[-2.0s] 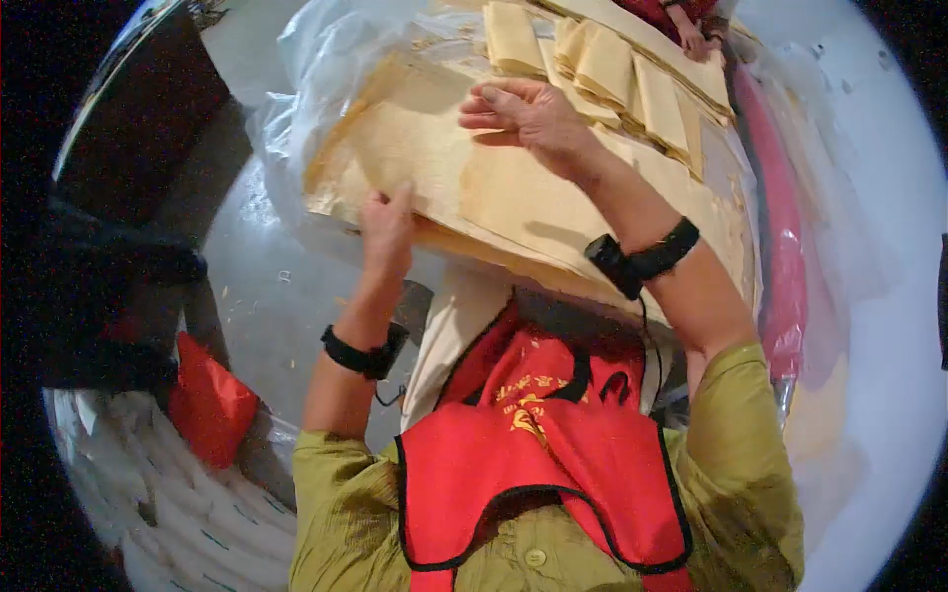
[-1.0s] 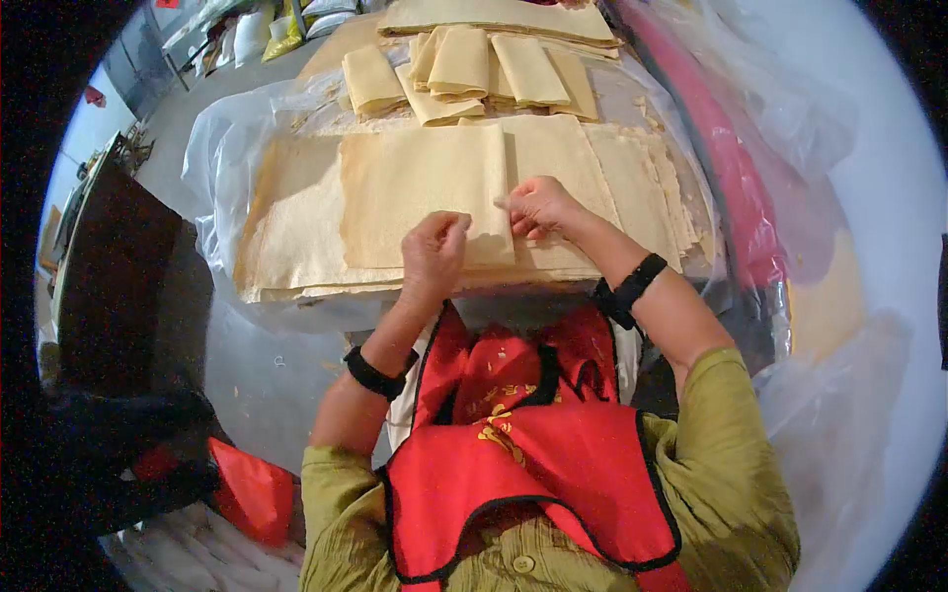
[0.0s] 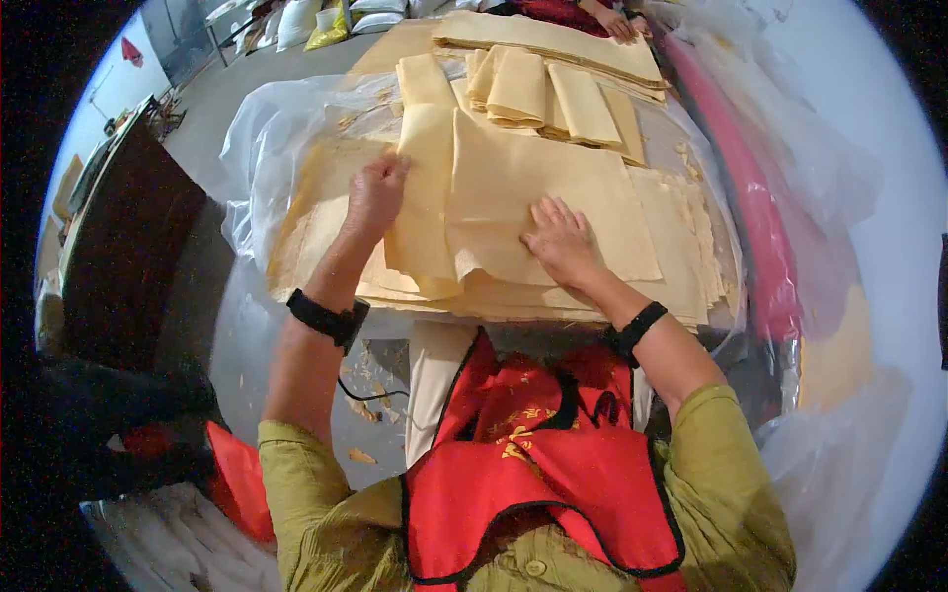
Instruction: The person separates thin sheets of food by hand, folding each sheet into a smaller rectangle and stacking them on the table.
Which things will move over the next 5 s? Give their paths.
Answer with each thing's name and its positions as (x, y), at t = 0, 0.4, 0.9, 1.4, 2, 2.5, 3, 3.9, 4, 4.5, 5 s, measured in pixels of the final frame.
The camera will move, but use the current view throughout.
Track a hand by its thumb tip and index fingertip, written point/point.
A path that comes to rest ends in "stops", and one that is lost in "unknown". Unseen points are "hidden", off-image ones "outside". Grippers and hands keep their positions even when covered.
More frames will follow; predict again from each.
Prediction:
thin yellow tofu skin sheet: (422, 192) (242, 188) (148, 204) (97, 244) (533, 224) (537, 229) (555, 239) (560, 253) (562, 253) (607, 252) (607, 239)
thin yellow tofu skin sheet: (533, 200) (533, 200) (444, 207) (474, 193) (376, 207) stops
left hand: (403, 161)/(404, 173) (156, 154)/(172, 146) unknown
right hand: (530, 238)/(538, 205) (532, 239)/(539, 206) (536, 239)/(546, 206) (564, 232)/(574, 203) (629, 231)/(609, 227) (635, 241)/(633, 229) (631, 290)/(632, 255) (678, 305)/(669, 292) (682, 304)/(672, 290) (671, 315)/(664, 305) (633, 285)/(639, 251)

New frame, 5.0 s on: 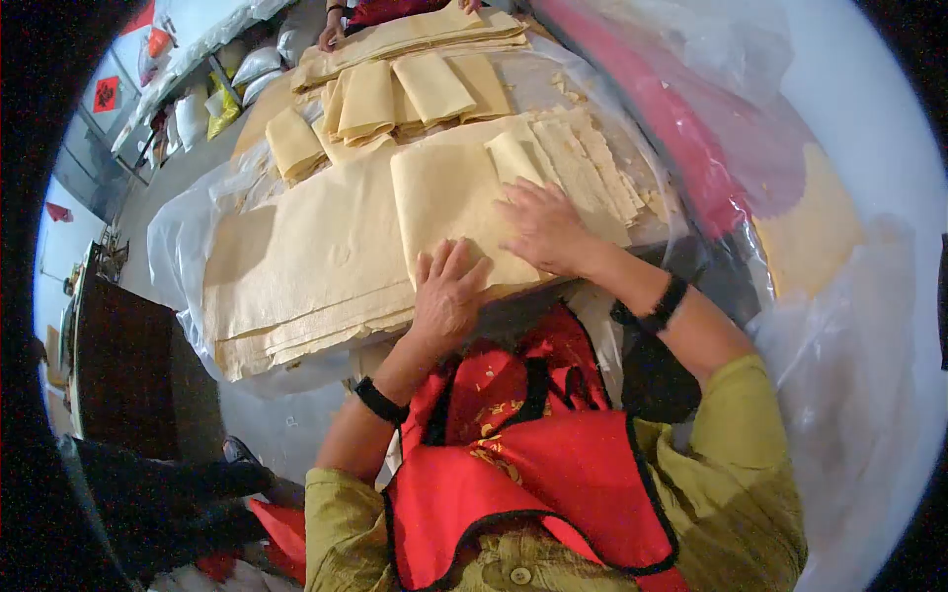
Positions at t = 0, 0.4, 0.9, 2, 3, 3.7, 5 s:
thin yellow tofu skin sheet: (467, 207) (465, 216) (500, 202) (481, 202) (512, 75) stops
thin yellow tofu skin sheet: (326, 252) (326, 252) (326, 252) (326, 252) (326, 252) (368, 240) (364, 277)
left hand: (490, 292)/(486, 261) (421, 236)/(388, 229) (539, 224)/(522, 187) (458, 192)/(458, 187) (488, 272)/(478, 243) (520, 253)/(510, 225) (368, 318)/(393, 331)
right hand: (508, 241)/(501, 204) (498, 251)/(494, 205) (524, 233)/(511, 208) (532, 244)/(528, 232) (554, 200)/(574, 154) (542, 198)/(546, 201) (470, 286)/(480, 296)

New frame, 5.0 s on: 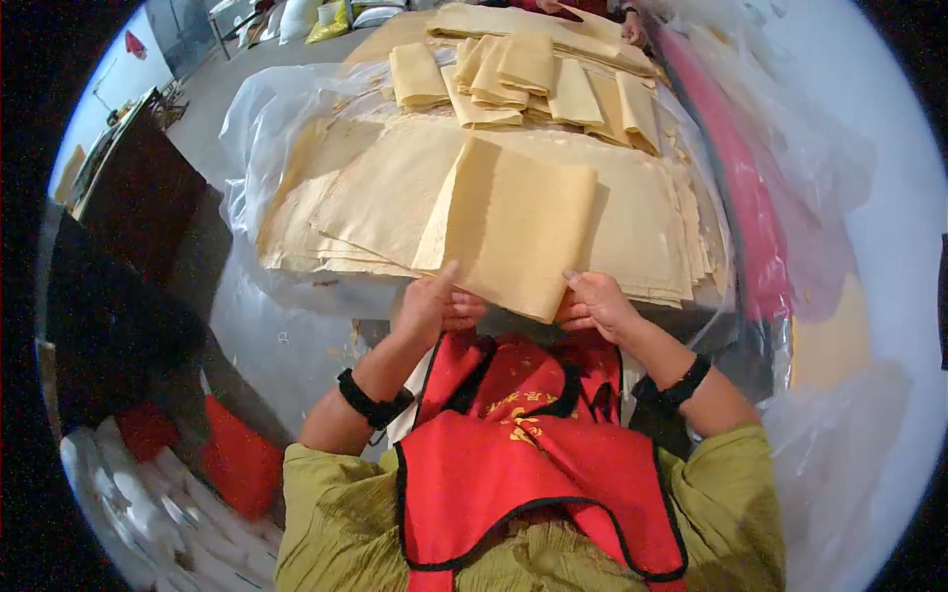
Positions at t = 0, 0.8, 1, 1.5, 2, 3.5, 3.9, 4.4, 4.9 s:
thin yellow tofu skin sheet: (504, 222) (517, 219) (524, 211) (517, 207) (522, 208) (524, 207) (544, 207) (557, 206) (568, 215)
left hand: (455, 264)/(468, 287) (463, 248)/(451, 247) (459, 236)/(443, 239) (411, 208)/(432, 214) (430, 235)/(455, 236) (513, 232)/(481, 200) (564, 192)/(556, 182) (618, 218)/(607, 199) (581, 208)/(570, 176)
right hand: (564, 276)/(562, 289) (605, 250)/(593, 255) (607, 247)/(599, 249) (566, 260)/(586, 211) (505, 258)/(500, 242) (554, 256)/(559, 221) (564, 249)/(559, 219) (572, 241)/(573, 210) (616, 246)/(622, 220)

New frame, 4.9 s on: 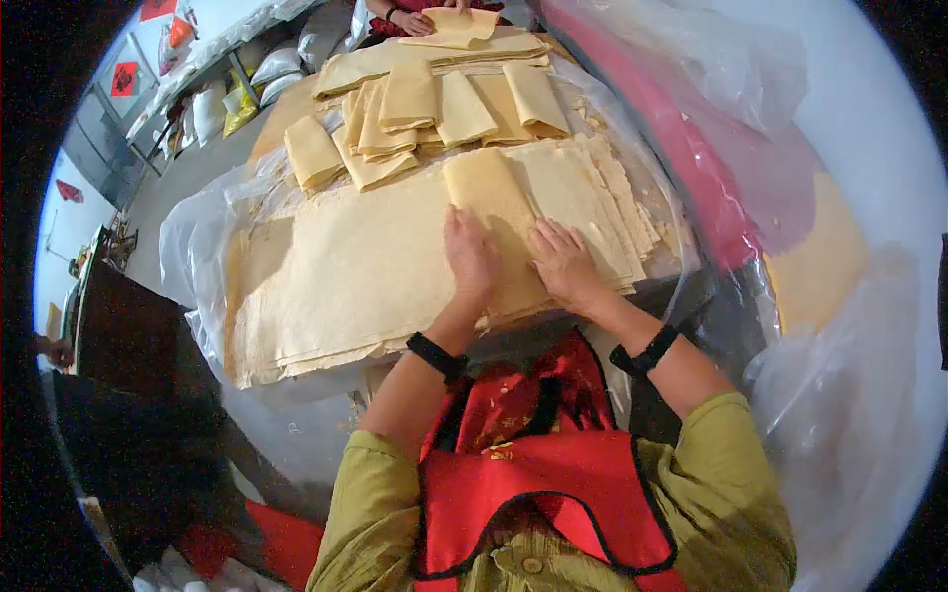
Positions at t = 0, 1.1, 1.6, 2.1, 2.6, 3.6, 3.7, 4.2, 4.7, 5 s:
thin yellow tofu skin sheet: (501, 229) (486, 83) (487, 103) stops
thin yellow tofu skin sheet: (393, 259) (393, 259) (393, 259) (393, 259) (393, 259) (321, 280) (315, 281) (308, 289) (351, 271) (387, 222)
left hand: (492, 232)/(469, 205) (423, 245)/(427, 244) (495, 306)/(489, 282) (492, 305)/(489, 283) (478, 311)/(475, 299) (269, 349)/(265, 354) (265, 344)/(261, 352) (253, 319)/(259, 323) (264, 337)/(263, 332) (273, 341)/(274, 334)
right hand: (539, 259)/(537, 229) (538, 120)/(534, 119) (620, 279)/(625, 269) (614, 276)/(615, 268) (605, 252)/(598, 242) (340, 324)/(338, 314) (333, 324)/(333, 314) (264, 335)/(272, 322) (290, 280)/(303, 283) (439, 174)/(437, 173)

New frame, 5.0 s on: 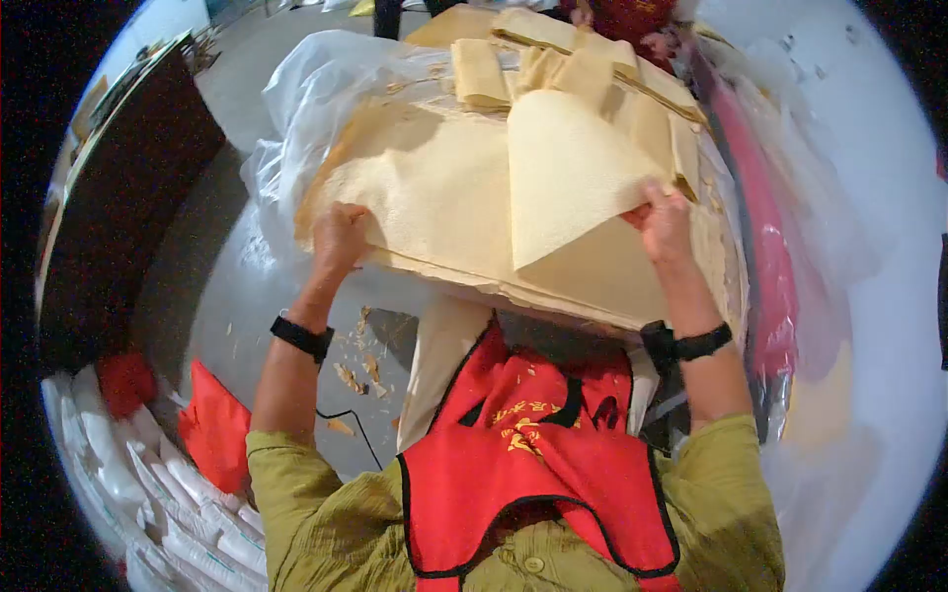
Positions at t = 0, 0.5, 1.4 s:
thin yellow tofu skin sheet: (575, 185) (775, 257) (502, 234)
left hand: (361, 220)/(363, 213) (357, 219)/(359, 211) (382, 235)/(408, 228)
right hand: (645, 180)/(638, 176) (931, 258)/(924, 248) (502, 215)/(500, 219)

